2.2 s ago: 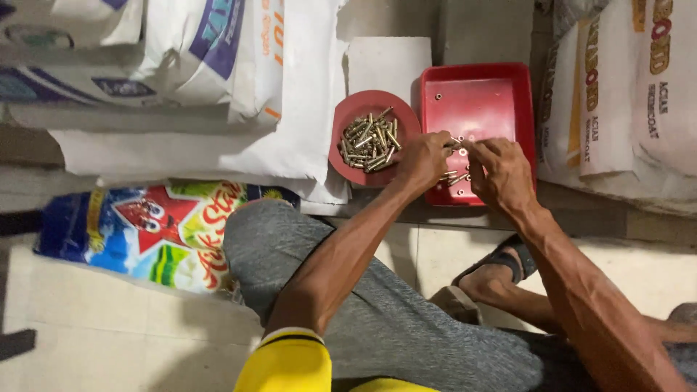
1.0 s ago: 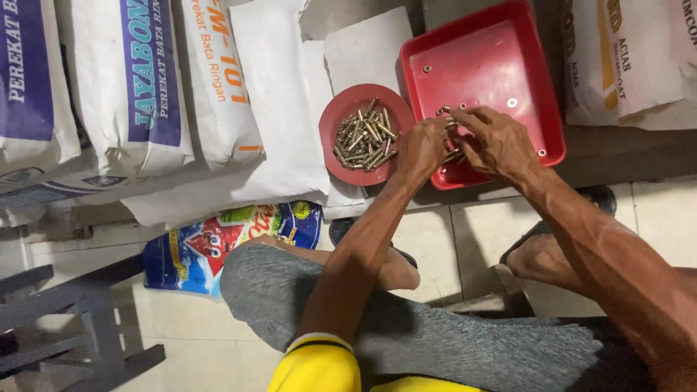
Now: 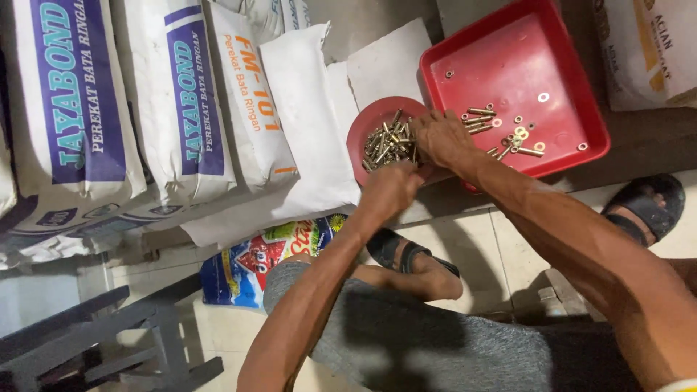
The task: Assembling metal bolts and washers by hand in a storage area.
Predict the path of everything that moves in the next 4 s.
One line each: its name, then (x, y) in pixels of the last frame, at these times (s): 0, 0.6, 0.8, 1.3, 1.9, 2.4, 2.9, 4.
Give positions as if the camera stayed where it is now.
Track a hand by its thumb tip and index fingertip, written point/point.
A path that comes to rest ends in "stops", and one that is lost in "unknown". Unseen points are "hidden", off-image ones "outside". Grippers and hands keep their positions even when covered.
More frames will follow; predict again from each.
brass anchor bolt: hidden hidden hidden hidden hidden hidden (405, 108) (475, 114)
left hand: (421, 187)/(417, 180) (479, 144)/(482, 136) (475, 144)/(477, 145) (465, 144)/(466, 147) (466, 159)/(471, 153) (446, 181)/(451, 182) (398, 143)/(398, 129) (472, 130)/(477, 125)
right hand: (421, 139)/(419, 135) (492, 139)/(483, 126) (494, 146)/(476, 119) (486, 148)/(475, 128) (502, 144)/(492, 131) (402, 127)/(379, 116) (412, 113)/(417, 109) (479, 134)/(470, 132)

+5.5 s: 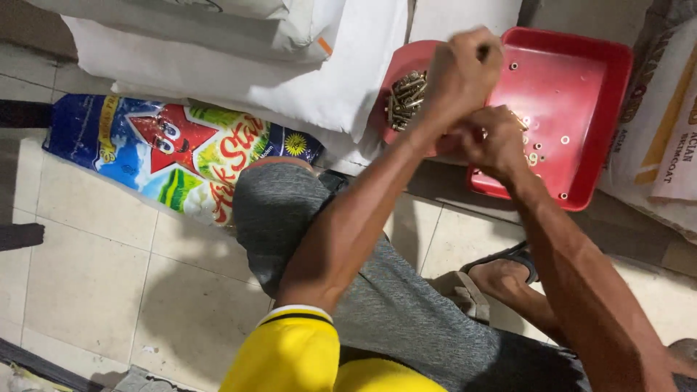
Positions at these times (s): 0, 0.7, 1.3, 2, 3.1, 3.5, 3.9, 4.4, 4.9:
brass anchor bolt: hidden hidden hidden hidden hidden hidden (532, 140) (524, 133) (512, 131)
left hand: (496, 48)/(505, 59) (515, 135)/(517, 135) (511, 141)/(517, 142) (519, 146)/(515, 150) (498, 149)/(497, 143) (434, 136)/(430, 134) (521, 137)/(506, 125) (512, 126)/(504, 118) (502, 124)/(495, 119)
right hand: (464, 131)/(460, 134) (536, 129)/(542, 125) (554, 153)/(569, 130) (538, 167)/(543, 145) (514, 156)/(515, 153) (541, 151)/(534, 143) (549, 153)/(553, 131) (532, 162)/(545, 140) (520, 155)/(527, 152)

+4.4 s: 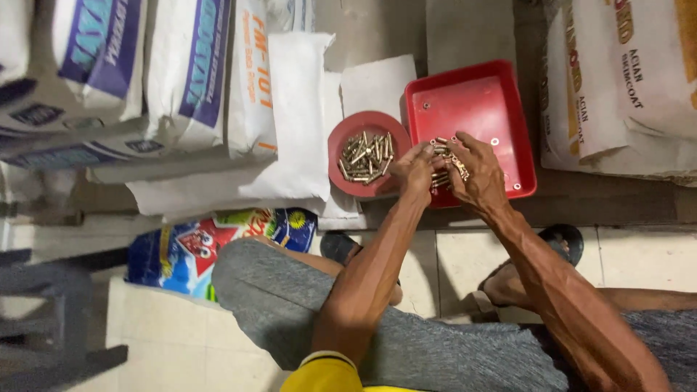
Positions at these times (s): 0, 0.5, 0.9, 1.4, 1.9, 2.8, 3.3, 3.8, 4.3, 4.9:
brass anchor bolt: (439, 148) (432, 150) (432, 155) (431, 157) (429, 166) hidden hidden hidden hidden hidden
left hand: (430, 146)/(427, 143) (424, 147)/(423, 146) (422, 154)/(424, 151) (422, 156)/(421, 153) (422, 168)/(423, 162) (381, 171)/(378, 169) (433, 149)/(427, 143) (432, 163)/(434, 152) (434, 169)/(440, 161) (438, 177)/(443, 169)
right hand: (451, 166)/(448, 148) (442, 165)/(443, 161) (443, 167)/(445, 166) (440, 169)/(445, 172) (437, 177)/(434, 164) (467, 155)/(459, 146) (438, 163)/(437, 154) (452, 159)/(449, 138) (454, 172)/(452, 168) (466, 159)/(463, 149)

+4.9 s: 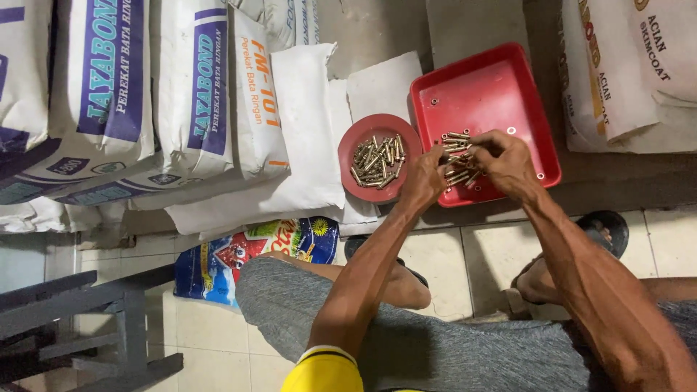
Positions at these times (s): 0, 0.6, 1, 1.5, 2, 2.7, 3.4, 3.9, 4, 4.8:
brass anchor bolt: hidden hidden hidden (455, 135) (455, 139) (448, 152) (454, 159) hidden hidden hidden
left hand: (448, 172)/(452, 163) (392, 153)/(382, 144) (393, 153)/(383, 143) (452, 141)/(440, 135) (440, 131)/(434, 138) (432, 138)/(427, 145) (447, 161)/(447, 162) (393, 159)/(390, 167) (395, 164)/(390, 161) (439, 139)/(429, 144)
right hand: (474, 151)/(470, 140) (475, 151)/(471, 143) (478, 146)/(473, 139) (463, 138)/(462, 128) (469, 149)/(467, 144) (458, 168)/(457, 160) (467, 166)/(466, 159) (471, 160)/(471, 156) (470, 160)/(470, 154) (461, 154)/(458, 135)

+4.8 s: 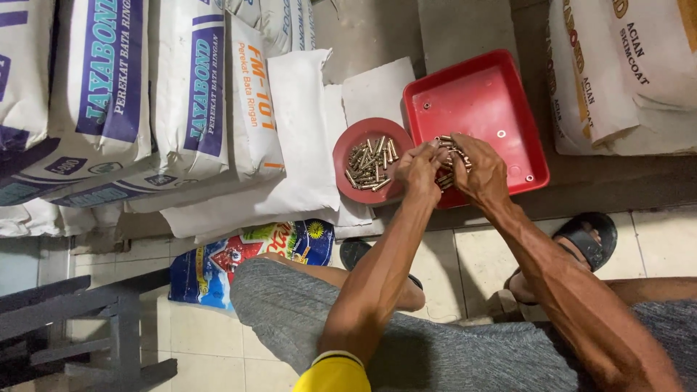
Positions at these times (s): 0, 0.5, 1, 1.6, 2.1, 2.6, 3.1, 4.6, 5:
brass anchor bolt: (441, 146) (441, 150) (443, 158) (447, 165) hidden hidden hidden hidden hidden
brass anchor bolt: hidden hidden hidden hidden hidden (429, 161) (445, 154) hidden hidden
left hand: (434, 141)/(424, 146) (432, 143)/(423, 149) (431, 148)/(425, 154) (434, 159)/(430, 160) (366, 178)/(369, 174) (421, 163)/(423, 155) (434, 148)/(428, 150) (382, 181)/(378, 179) (383, 180)/(380, 181)
right hand: (455, 156)/(452, 138) (449, 160)/(451, 147) (453, 164)/(453, 160) (464, 174)/(463, 164) (455, 166)/(455, 161) (439, 158)/(435, 149) (457, 154)/(456, 145) (460, 163)/(455, 158) (463, 161)/(460, 155)

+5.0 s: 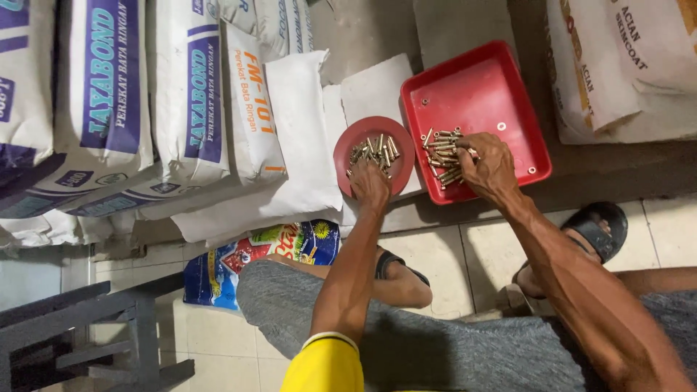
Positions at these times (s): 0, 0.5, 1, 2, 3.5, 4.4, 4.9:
left hand: (380, 173)/(377, 175) (435, 147)/(431, 142) (428, 141)/(422, 142) (430, 142)/(425, 147) (380, 150)/(379, 157) (433, 136)/(422, 134) (436, 139)/(427, 140)
right hand: (457, 151)/(454, 145) (444, 150)/(436, 139) (454, 153)/(452, 148) (452, 158)/(451, 153) (469, 146)/(469, 144) (450, 158)/(445, 149) (456, 156)/(455, 150)

